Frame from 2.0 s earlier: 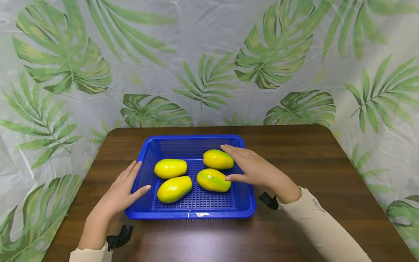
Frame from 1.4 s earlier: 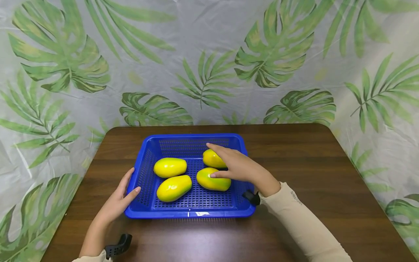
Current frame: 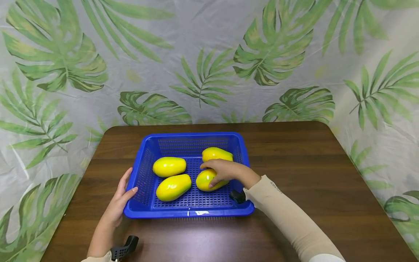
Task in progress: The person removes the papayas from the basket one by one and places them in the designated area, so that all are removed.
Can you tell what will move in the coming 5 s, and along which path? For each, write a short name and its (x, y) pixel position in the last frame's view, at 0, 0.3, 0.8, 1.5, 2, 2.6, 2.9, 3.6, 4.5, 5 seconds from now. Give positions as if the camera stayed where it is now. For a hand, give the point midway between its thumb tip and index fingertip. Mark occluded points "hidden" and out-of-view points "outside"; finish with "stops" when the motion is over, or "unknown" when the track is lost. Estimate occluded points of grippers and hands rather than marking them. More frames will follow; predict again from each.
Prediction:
yellow papaya: (211, 180) (211, 180) (206, 174) (211, 161) (227, 144) (256, 137) (263, 142) (263, 155) stops
right hand: (207, 176) (207, 178) (203, 173) (208, 160) (226, 144) (256, 134) (262, 137) (261, 148) (261, 145) (260, 138)

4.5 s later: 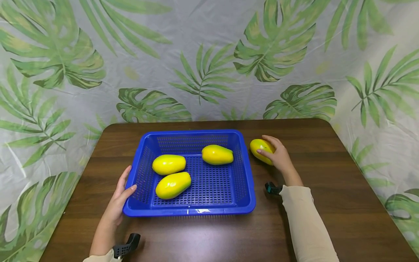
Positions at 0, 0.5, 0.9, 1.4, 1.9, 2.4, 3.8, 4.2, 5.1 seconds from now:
yellow papaya: (217, 155) (217, 155) (217, 155) (217, 155) (217, 155) (217, 155) (214, 158) (212, 153) (213, 143)
right hand: (262, 143) (260, 136) (256, 130) (239, 128) (221, 131) (212, 141) (210, 154) (209, 148) (212, 138)

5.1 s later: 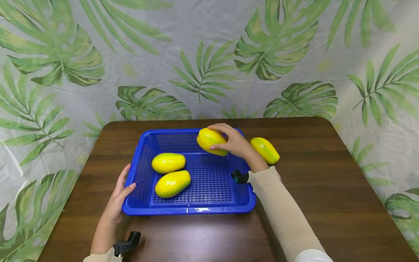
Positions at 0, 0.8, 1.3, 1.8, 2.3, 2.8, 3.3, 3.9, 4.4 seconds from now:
yellow papaya: (213, 142) (226, 132) (243, 129) (261, 132) (277, 136) (283, 145) (283, 151) stops
right hand: (212, 137) (227, 128) (244, 124) (263, 126) (280, 130) (285, 138) (286, 141) (286, 140) (287, 137)

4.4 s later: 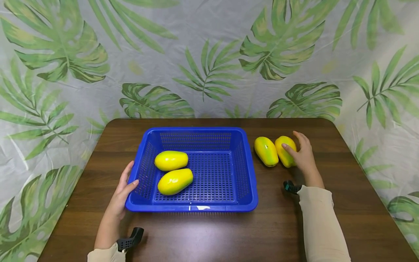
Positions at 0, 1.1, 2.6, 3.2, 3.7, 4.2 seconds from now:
right hand: (291, 137) (282, 117) (193, 143) (181, 161) (181, 169) (181, 177)

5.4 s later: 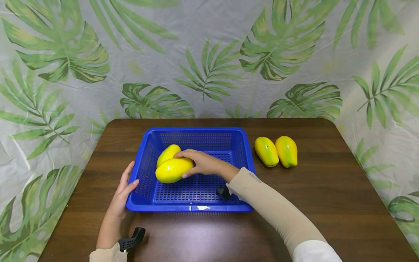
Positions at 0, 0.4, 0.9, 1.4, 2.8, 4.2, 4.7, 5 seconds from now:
yellow papaya: (175, 170) (175, 160) (184, 145) (195, 135) (249, 142) (269, 173) (268, 176) (268, 176)
right hand: (182, 166) (183, 157) (192, 144) (205, 134) (258, 142) (275, 172) stops

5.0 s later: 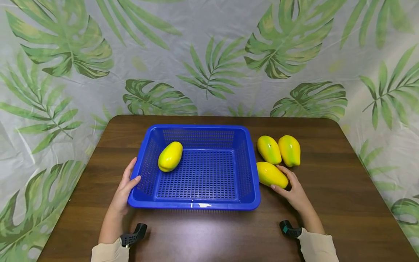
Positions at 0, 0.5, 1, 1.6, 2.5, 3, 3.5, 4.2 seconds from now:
right hand: (277, 175) (281, 174) (285, 170) (284, 159) (260, 143) (236, 139) (212, 138) (189, 144)

